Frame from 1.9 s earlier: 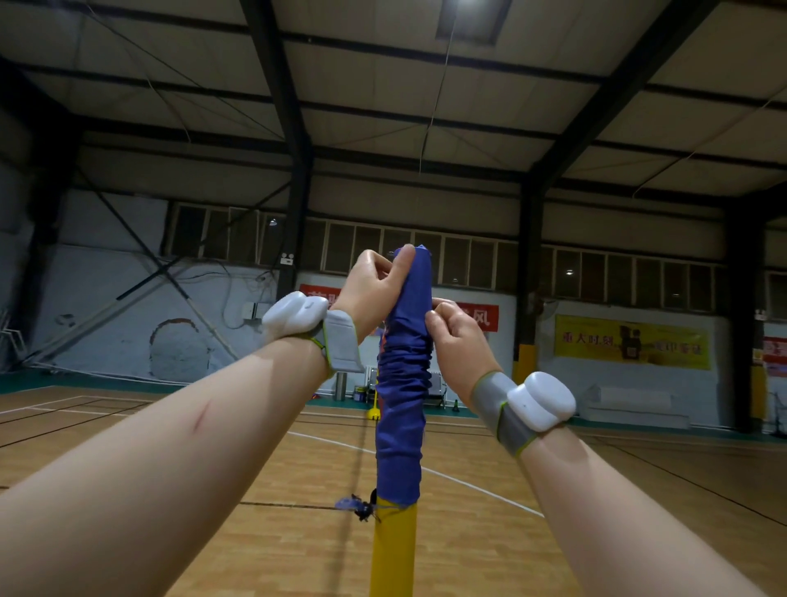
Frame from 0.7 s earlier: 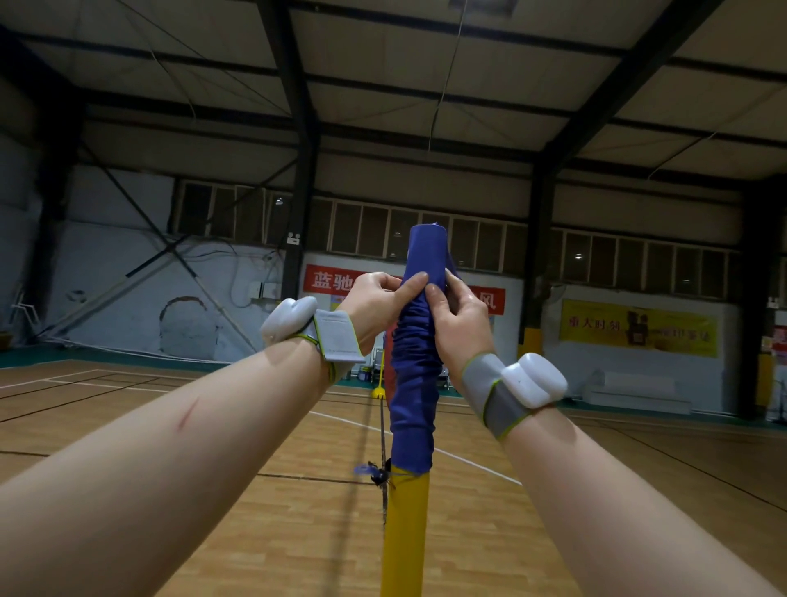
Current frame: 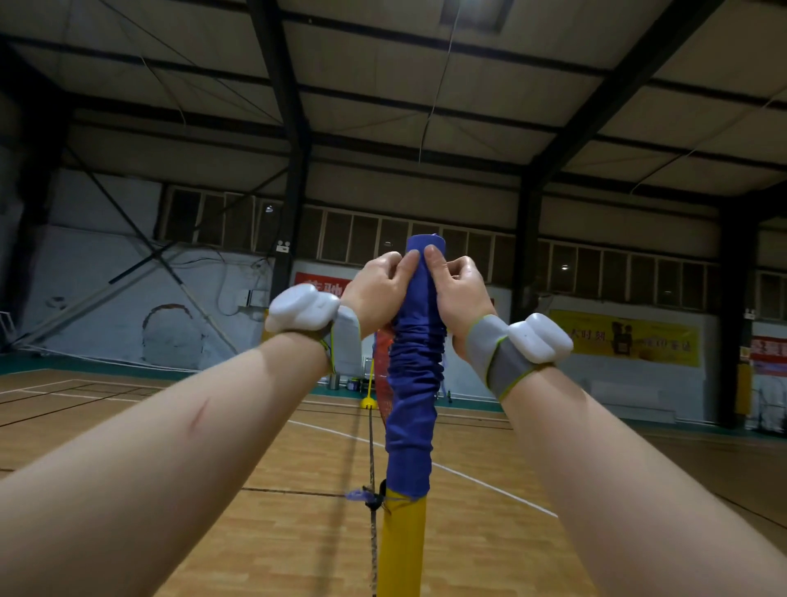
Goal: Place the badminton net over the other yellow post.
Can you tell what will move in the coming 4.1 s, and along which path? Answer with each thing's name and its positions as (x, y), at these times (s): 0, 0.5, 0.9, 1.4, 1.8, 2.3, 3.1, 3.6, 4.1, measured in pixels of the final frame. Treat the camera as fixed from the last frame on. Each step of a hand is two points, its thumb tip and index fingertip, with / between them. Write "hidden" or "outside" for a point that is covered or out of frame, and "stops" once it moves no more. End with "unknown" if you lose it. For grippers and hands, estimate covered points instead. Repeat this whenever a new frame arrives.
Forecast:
left hand: (416, 247)/(415, 275) (403, 284)/(411, 302) (400, 299)/(403, 324) (422, 234)/(420, 274) (415, 272)/(414, 299) (412, 300)/(412, 300) (414, 249)/(409, 282) (412, 273)/(411, 294) (422, 237)/(412, 260)
right hand: (425, 245)/(432, 272) (416, 275)/(428, 287) (414, 305)/(429, 304) (443, 240)/(419, 281) (420, 273)/(429, 299) (418, 302)/(427, 310) (440, 260)/(439, 276) (420, 265)/(423, 281) (429, 263)/(438, 281)

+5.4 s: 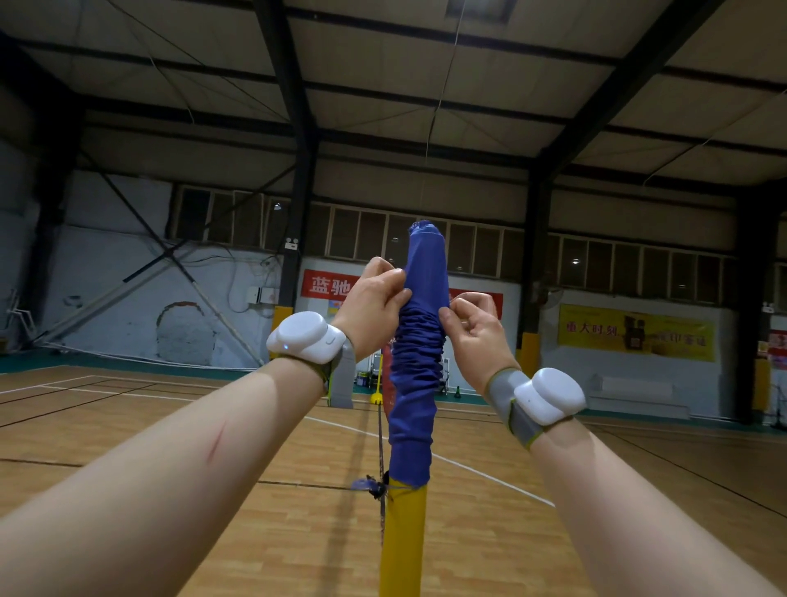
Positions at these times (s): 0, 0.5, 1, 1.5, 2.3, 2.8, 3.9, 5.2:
red badminton net with blue sleeve: (416, 354) (417, 357) (415, 358) (418, 362) (415, 365) (414, 390) (415, 395) (415, 400)
left hand: (408, 286)/(406, 296) (425, 250)/(414, 262) (415, 274)/(413, 289) (415, 288)/(407, 295) (404, 408)/(399, 394) (400, 478)/(397, 459) (404, 460)/(397, 459) (404, 439)/(397, 428)
right hand: (439, 309)/(438, 324) (433, 250)/(444, 266) (433, 285)/(435, 301) (435, 290)/(434, 305) (415, 399)/(427, 383) (409, 469)/(421, 445) (417, 448)/(419, 439) (421, 434)/(422, 433)

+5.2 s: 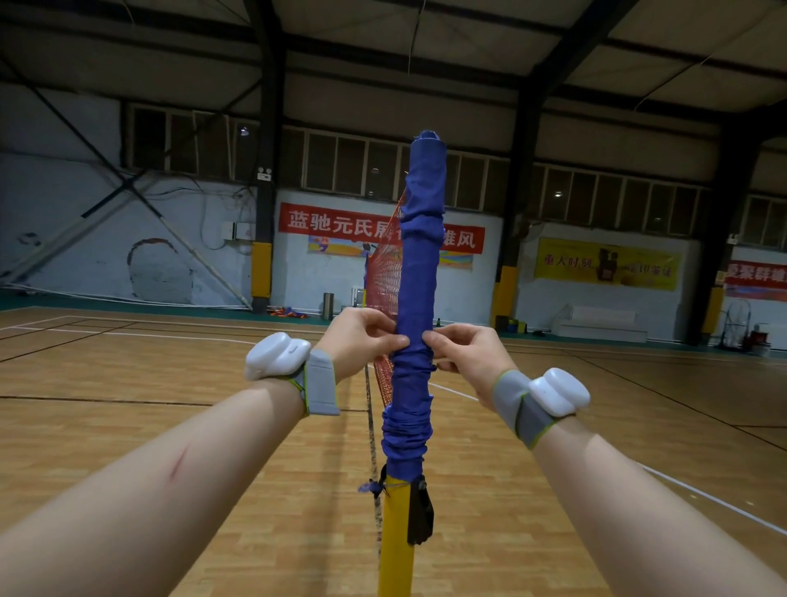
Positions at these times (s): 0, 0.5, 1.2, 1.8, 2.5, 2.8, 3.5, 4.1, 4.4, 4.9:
red badminton net with blue sleeve: (416, 305) (414, 305) (416, 303) (414, 294) (411, 291) (412, 290) (418, 281) (418, 283) (426, 283) (422, 292)
left hand: (407, 339)/(398, 331) (403, 381)/(398, 371) (406, 339)/(400, 329) (395, 390)/(382, 373) (401, 479)/(395, 472) (400, 467)/(391, 469) (412, 457)/(399, 455) (419, 471)/(404, 460) (417, 458)/(403, 450) (411, 474)/(405, 473)
right hand: (422, 334)/(422, 335) (419, 375)/(420, 377) (432, 346)/(426, 333) (431, 430)/(423, 425) (418, 465)/(432, 475) (416, 468)/(422, 475) (421, 447)/(427, 449) (422, 451)/(430, 457) (426, 459)/(435, 459) (433, 458)/(440, 458)

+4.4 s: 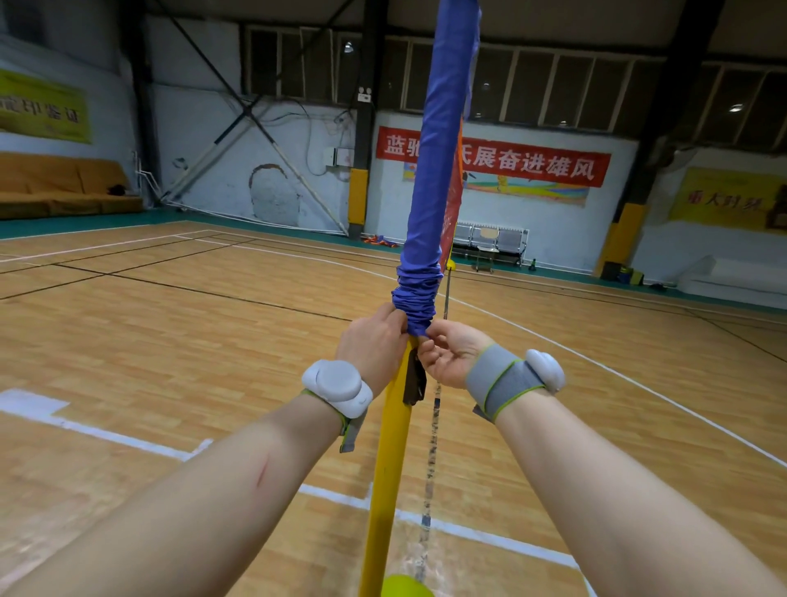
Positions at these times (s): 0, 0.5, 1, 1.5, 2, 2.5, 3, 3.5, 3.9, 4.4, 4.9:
red badminton net with blue sleeve: (435, 166) (431, 176) (433, 191) (423, 213) (427, 216) (430, 231) (426, 244) (428, 252) (422, 257) stops
left hand: (406, 329)/(399, 324) (400, 342)/(397, 342) (405, 367)/(404, 364) (392, 391)/(390, 393) (380, 360)/(388, 354) (395, 358)/(399, 352) (397, 372)/(385, 370) (389, 397)/(377, 393) (397, 362)/(387, 364) (378, 350)/(380, 361) (380, 364)/(380, 373)
right hand: (421, 337)/(426, 335) (428, 338)/(431, 335) (428, 365)/(431, 363) (428, 398)/(429, 398) (425, 364)/(412, 361) (429, 359)/(418, 360) (408, 384)/(420, 379) (409, 418)/(411, 427) (404, 368)/(418, 370) (426, 351)/(416, 349) (430, 365)/(425, 368)

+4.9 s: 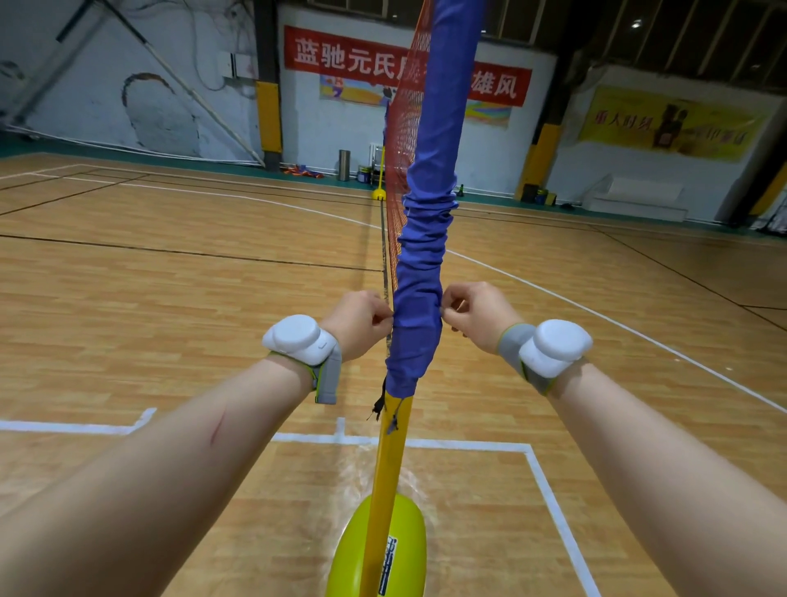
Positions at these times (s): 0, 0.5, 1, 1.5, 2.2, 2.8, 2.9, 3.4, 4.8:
red badminton net with blue sleeve: (430, 188) (434, 174) (432, 176) (431, 172) (428, 179) stops
left hand: (386, 313)/(385, 323) (393, 264)/(394, 276) (391, 297)/(383, 309) (391, 239)/(390, 247) (397, 290)/(384, 299) (419, 318)/(416, 319) (417, 319)/(415, 322) (412, 334)/(411, 337) (408, 338)/(415, 345)
right hand: (446, 309)/(442, 313) (449, 258)/(438, 260) (446, 295)/(438, 300) (447, 247)/(438, 255) (441, 306)/(439, 312) (446, 314)/(444, 317) (443, 318)/(445, 321) (433, 317)/(440, 317) (437, 316)/(438, 320)

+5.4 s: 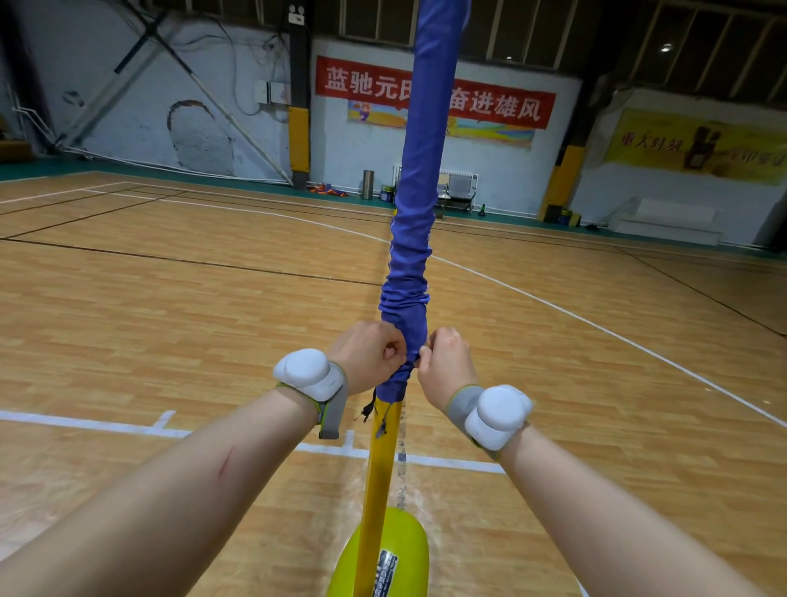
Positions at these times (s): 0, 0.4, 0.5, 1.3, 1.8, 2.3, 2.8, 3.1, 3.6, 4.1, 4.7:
red badminton net with blue sleeve: (417, 193) (414, 200) (415, 200) (414, 211) (415, 215) (416, 214) (417, 213) (415, 217) (414, 222) (425, 237) (429, 254)
left hand: (393, 350)/(397, 358) (384, 356)/(384, 364) (374, 335)/(375, 345) (370, 354)/(372, 359) (371, 350)/(375, 354) (375, 328)/(373, 337) (378, 337)/(371, 346) (373, 341)/(370, 352) (369, 348)/(367, 364) (364, 404)/(374, 403) (359, 420)/(370, 428)
right hand: (428, 345)/(425, 347) (421, 358)/(420, 361) (424, 351)/(425, 350) (427, 375)/(423, 380) (427, 375)/(416, 378) (433, 346)/(424, 355) (431, 353)/(429, 363) (429, 355)/(430, 366) (424, 369)/(416, 368) (407, 407)/(409, 396) (405, 425)/(401, 420)

